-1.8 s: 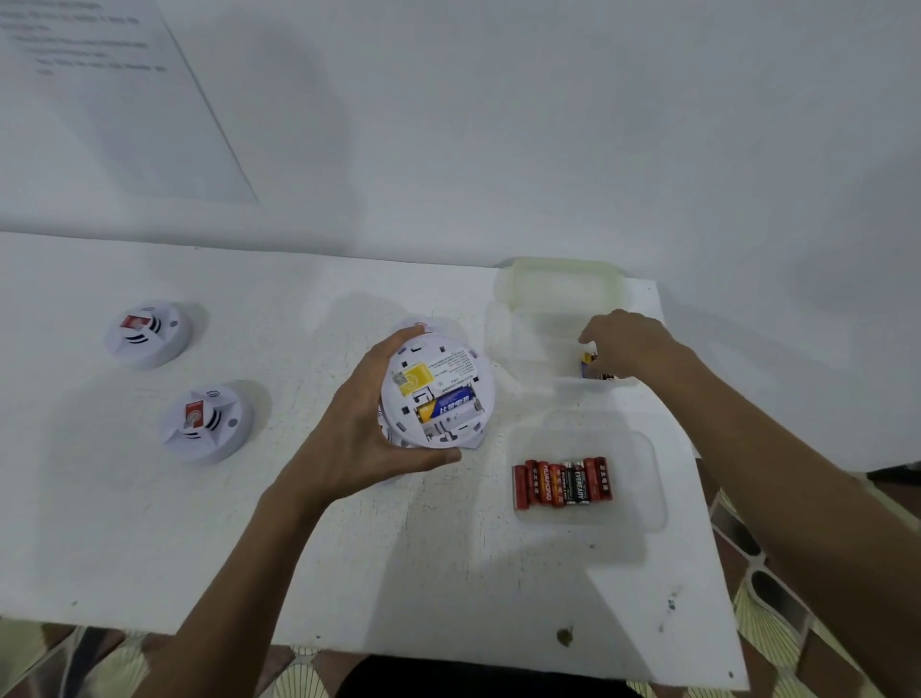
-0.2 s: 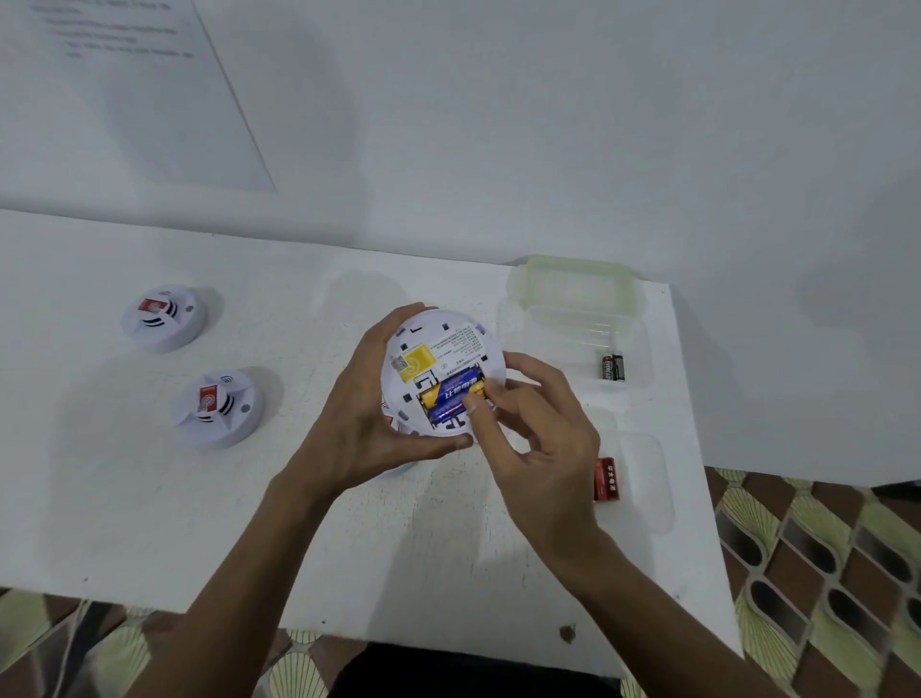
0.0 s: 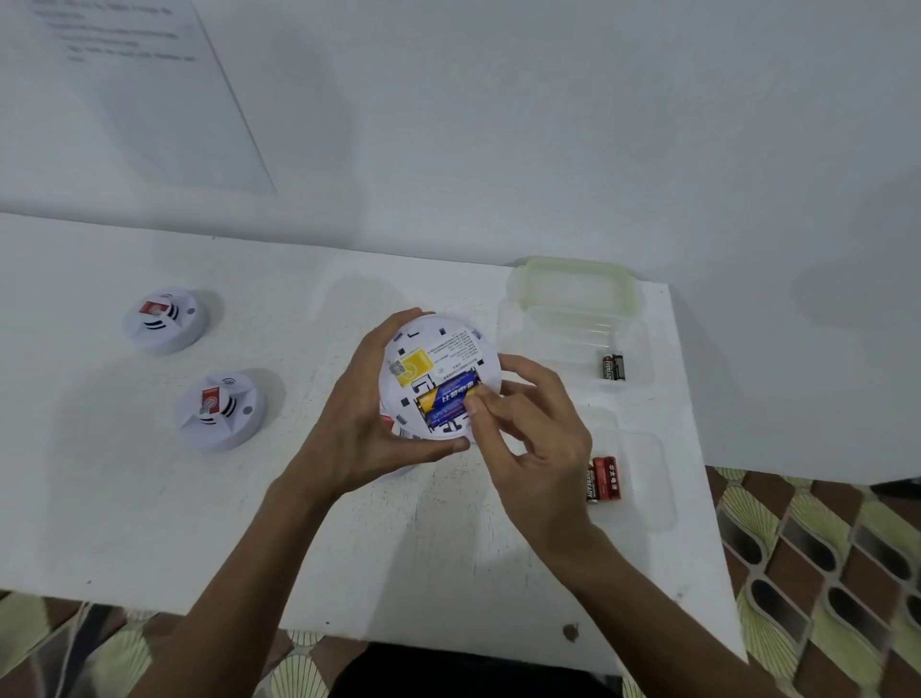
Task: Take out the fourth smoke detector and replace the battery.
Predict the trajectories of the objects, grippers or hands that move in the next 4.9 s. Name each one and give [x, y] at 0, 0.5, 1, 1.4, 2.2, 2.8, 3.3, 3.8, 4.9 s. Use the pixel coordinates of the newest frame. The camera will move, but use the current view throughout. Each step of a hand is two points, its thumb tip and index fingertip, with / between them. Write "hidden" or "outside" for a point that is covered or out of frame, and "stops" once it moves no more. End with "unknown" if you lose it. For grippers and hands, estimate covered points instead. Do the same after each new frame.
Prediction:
white round smoke detector: [439, 377] [349, 382] [310, 386] [322, 381] [328, 376] [339, 369] [341, 369] [374, 361] [392, 377]
white plastic detector back plate: hidden [448, 418] [439, 415] [446, 408] [370, 366] [345, 367] [349, 368] hidden hidden
blue and yellow battery: [453, 407] [367, 407] [326, 409] [339, 403] [325, 414] hidden hidden hidden hidden
left hand: [470, 440]/[423, 308] [376, 438]/[333, 328] [333, 433]/[310, 325] [337, 435]/[315, 325] [377, 420]/[353, 320] [362, 411]/[338, 303] [357, 402]/[343, 310] [397, 416]/[359, 293] [385, 418]/[373, 315]
right hand: [477, 399]/[475, 391] [461, 396]/[456, 364] [454, 424]/[463, 402] [452, 420]/[469, 391] [351, 402]/[375, 343] [338, 393]/[356, 356] [330, 386]/[355, 348] [409, 359]/[407, 302] [444, 375]/[426, 325]

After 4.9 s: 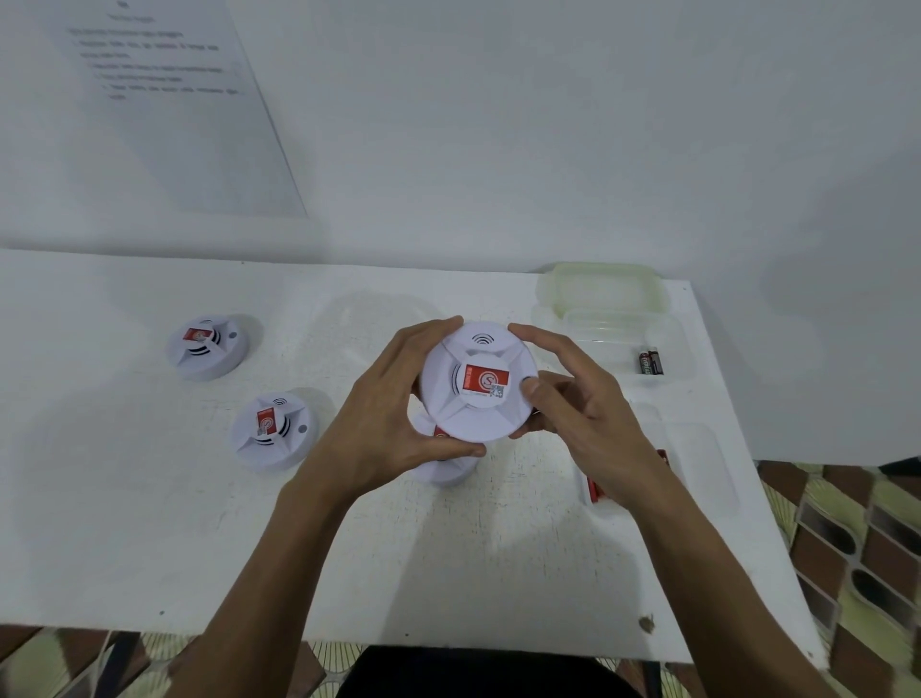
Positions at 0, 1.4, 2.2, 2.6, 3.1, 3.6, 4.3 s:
white round smoke detector: [479, 381] [478, 379] [478, 380] [477, 380] [476, 380] [475, 381] [458, 377]
left hand: [483, 421]/[453, 324] [484, 427]/[452, 323] [481, 428]/[455, 323] [480, 432]/[452, 326] [477, 433]/[450, 327] [474, 432]/[448, 329] [462, 427]/[439, 324]
right hand: [526, 377]/[509, 329] [492, 436]/[505, 324] [492, 436]/[506, 326] [490, 435]/[504, 326] [491, 435]/[504, 326] [488, 435]/[503, 325] [473, 434]/[487, 323]

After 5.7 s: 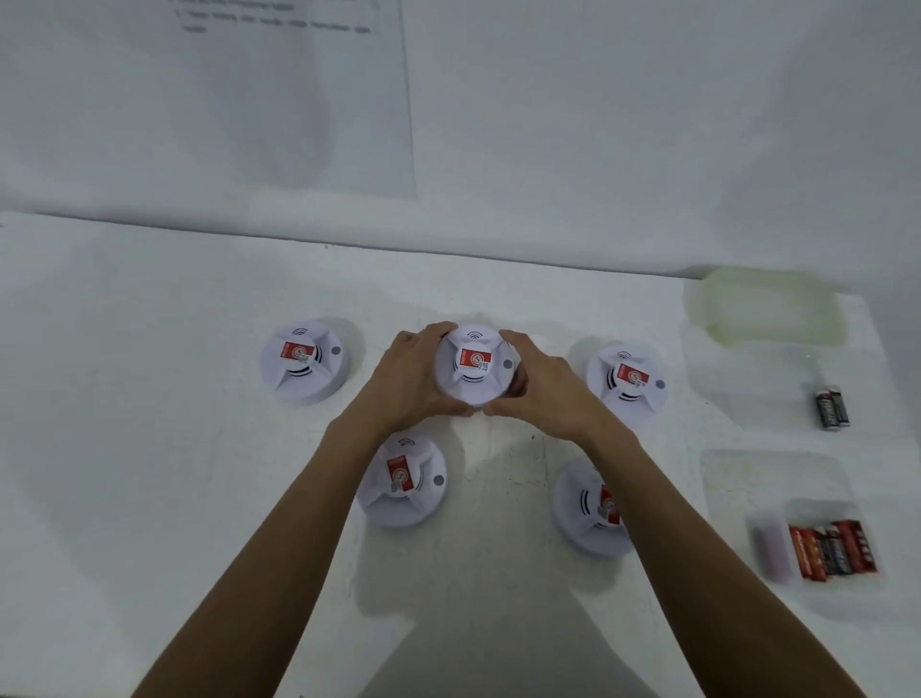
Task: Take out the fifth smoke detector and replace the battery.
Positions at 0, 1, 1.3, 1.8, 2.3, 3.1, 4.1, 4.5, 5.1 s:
white round smoke detector: [304, 361] [304, 361] [308, 360] [366, 358] [558, 421] [786, 520] [787, 538] [852, 569] [824, 548]
white plastic detector back plate: hidden hidden hidden hidden [532, 381] [672, 446] [668, 455] [680, 450] [680, 452]
left hand: [474, 407]/[451, 325] [351, 393]/[295, 320] [339, 391]/[284, 335] [402, 411]/[352, 298] [580, 494]/[539, 345] [794, 577]/[726, 391] [777, 594]/[757, 422] [893, 625]/outside [865, 605]/[838, 437]
right hand: [482, 404]/[493, 333] [366, 346]/[357, 321] [348, 355]/[346, 351] [411, 341]/[395, 324] [596, 429]/[602, 381] [779, 589]/[819, 457] [799, 615]/[804, 458] [784, 579]/[841, 484] [779, 567]/[836, 487]

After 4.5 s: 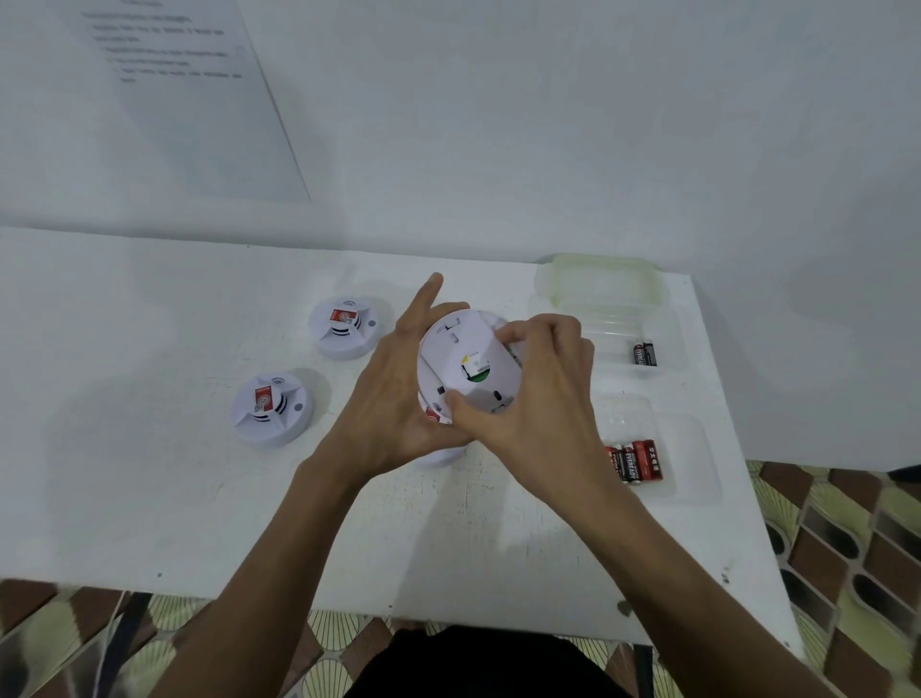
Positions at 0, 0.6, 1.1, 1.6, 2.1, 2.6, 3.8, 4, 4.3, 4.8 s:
white round smoke detector: [466, 368] [473, 371] [446, 366] [417, 361] [422, 359] [447, 363] [492, 384] [517, 390] [550, 393] [551, 393]
white plastic detector back plate: [473, 366] [477, 369] [522, 344] [522, 381] [522, 408] stops
black and silver battery: hidden hidden [463, 391] [434, 383] [440, 381] [463, 388] [579, 398] [661, 437] hidden hidden
green battery: hidden hidden [456, 376] [425, 368] [430, 366] [457, 372] [501, 394] [529, 400] [564, 404] [564, 402]
left hand: [497, 407]/[474, 286] [499, 407]/[465, 288] [480, 421]/[445, 296] [448, 415]/[385, 287] [456, 410]/[398, 290] [478, 405]/[422, 294] [519, 422]/[472, 316] [544, 430]/[502, 320] [580, 425]/[549, 338] [571, 435]/[525, 326]
right hand: [447, 394]/[498, 335] [452, 390]/[501, 340] [525, 335]/[516, 346] [515, 383]/[514, 388] [502, 377]/[500, 371] [469, 385]/[483, 377] [590, 394]/[601, 388] [664, 425]/[660, 417] [674, 449]/[661, 452] [669, 432]/[658, 434]

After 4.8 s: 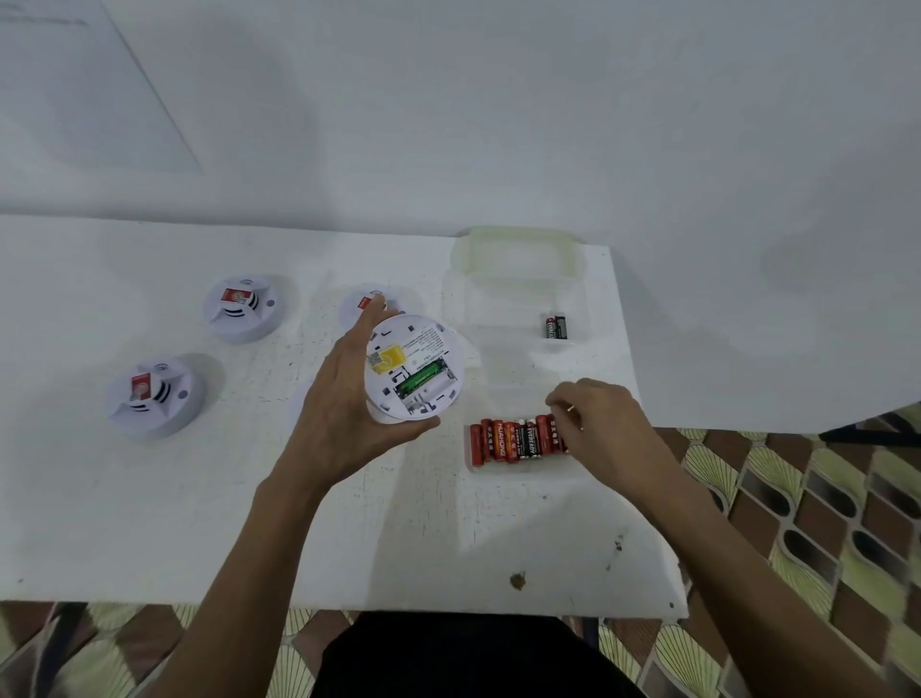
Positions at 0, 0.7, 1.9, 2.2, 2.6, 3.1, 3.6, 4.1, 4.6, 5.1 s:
white round smoke detector: [413, 368] [416, 382] [381, 370] [386, 367] [392, 354] [382, 353] [366, 347] [336, 334] stops
green battery: [420, 377] hidden [473, 436] stops
black Eveready battery: [551, 328] [551, 328] [551, 328] [551, 328] [551, 328] [531, 313] [505, 294] [366, 346] [347, 347] [361, 352]
left hand: [444, 412]/[390, 298] [445, 419]/[404, 292] [409, 418]/[356, 300] [413, 418]/[366, 298] [422, 403]/[369, 284] [411, 389]/[362, 284] [396, 392]/[336, 281] [371, 366]/[329, 253] [350, 379]/[327, 275] [336, 381]/[339, 290]
right hand: [559, 404]/[550, 407] [431, 402]/[410, 405] [476, 423]/[477, 421] [498, 386]/[496, 389] [550, 305]/[547, 296] [560, 320]/[554, 315] [505, 287]/[510, 273] [365, 345]/[359, 325] [360, 344]/[330, 346] [343, 386]/[328, 339]

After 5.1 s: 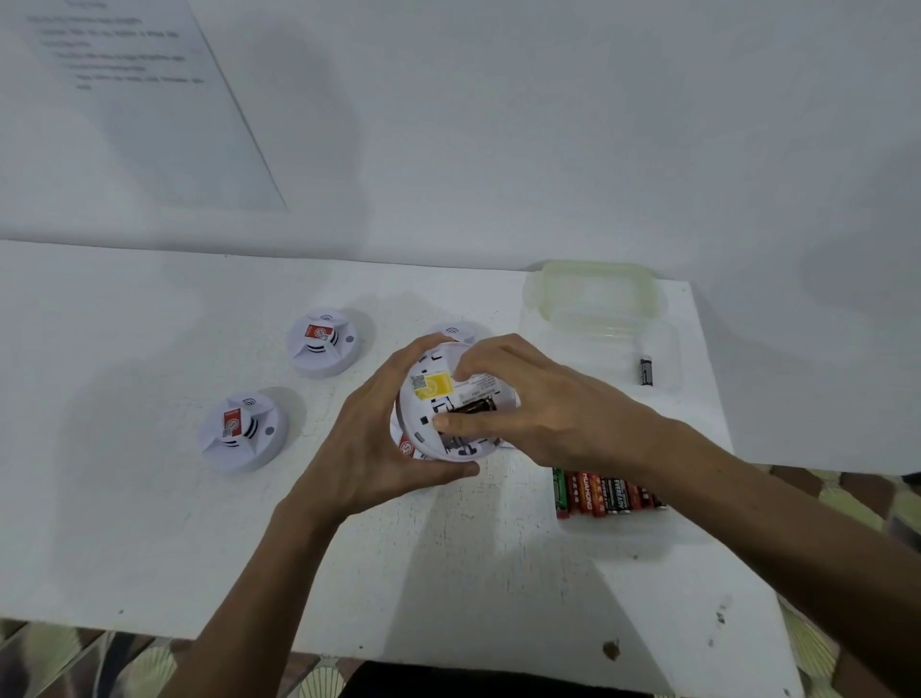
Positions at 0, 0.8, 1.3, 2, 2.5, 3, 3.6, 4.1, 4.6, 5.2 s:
white round smoke detector: [455, 402] [455, 397] [468, 398] [459, 391] [455, 387] [451, 379] [458, 379] [418, 389] [418, 391] [426, 388]
white plastic detector back plate: [521, 429] [521, 429] [521, 429] [521, 429] [521, 429] [521, 429] [521, 429] [521, 429] [486, 415] [486, 366]
black Eveready battery: [466, 410] [462, 409] [476, 410] [467, 402] [463, 399] [462, 389] [468, 390] [427, 399] [426, 399] [437, 399]
black Eveready battery: [646, 371] [646, 371] [608, 372] [525, 374] [475, 408] [478, 400] [476, 405] [436, 411] [434, 412] [444, 413]
left hand: [459, 452]/[454, 351] [483, 452]/[447, 330] [493, 451]/[461, 334] [487, 441]/[448, 331] [484, 431]/[438, 333] [478, 420]/[426, 323] [490, 422]/[437, 317] [450, 438]/[396, 331] [449, 437]/[396, 334] [459, 439]/[403, 330]
right hand: [455, 450]/[437, 398] [635, 346]/[625, 338] [655, 368]/[627, 358] [521, 383]/[511, 356] [497, 405]/[503, 377] [491, 405]/[503, 372] [496, 399]/[498, 383] [501, 414]/[504, 387] [485, 425]/[495, 404] [459, 384]/[486, 354]

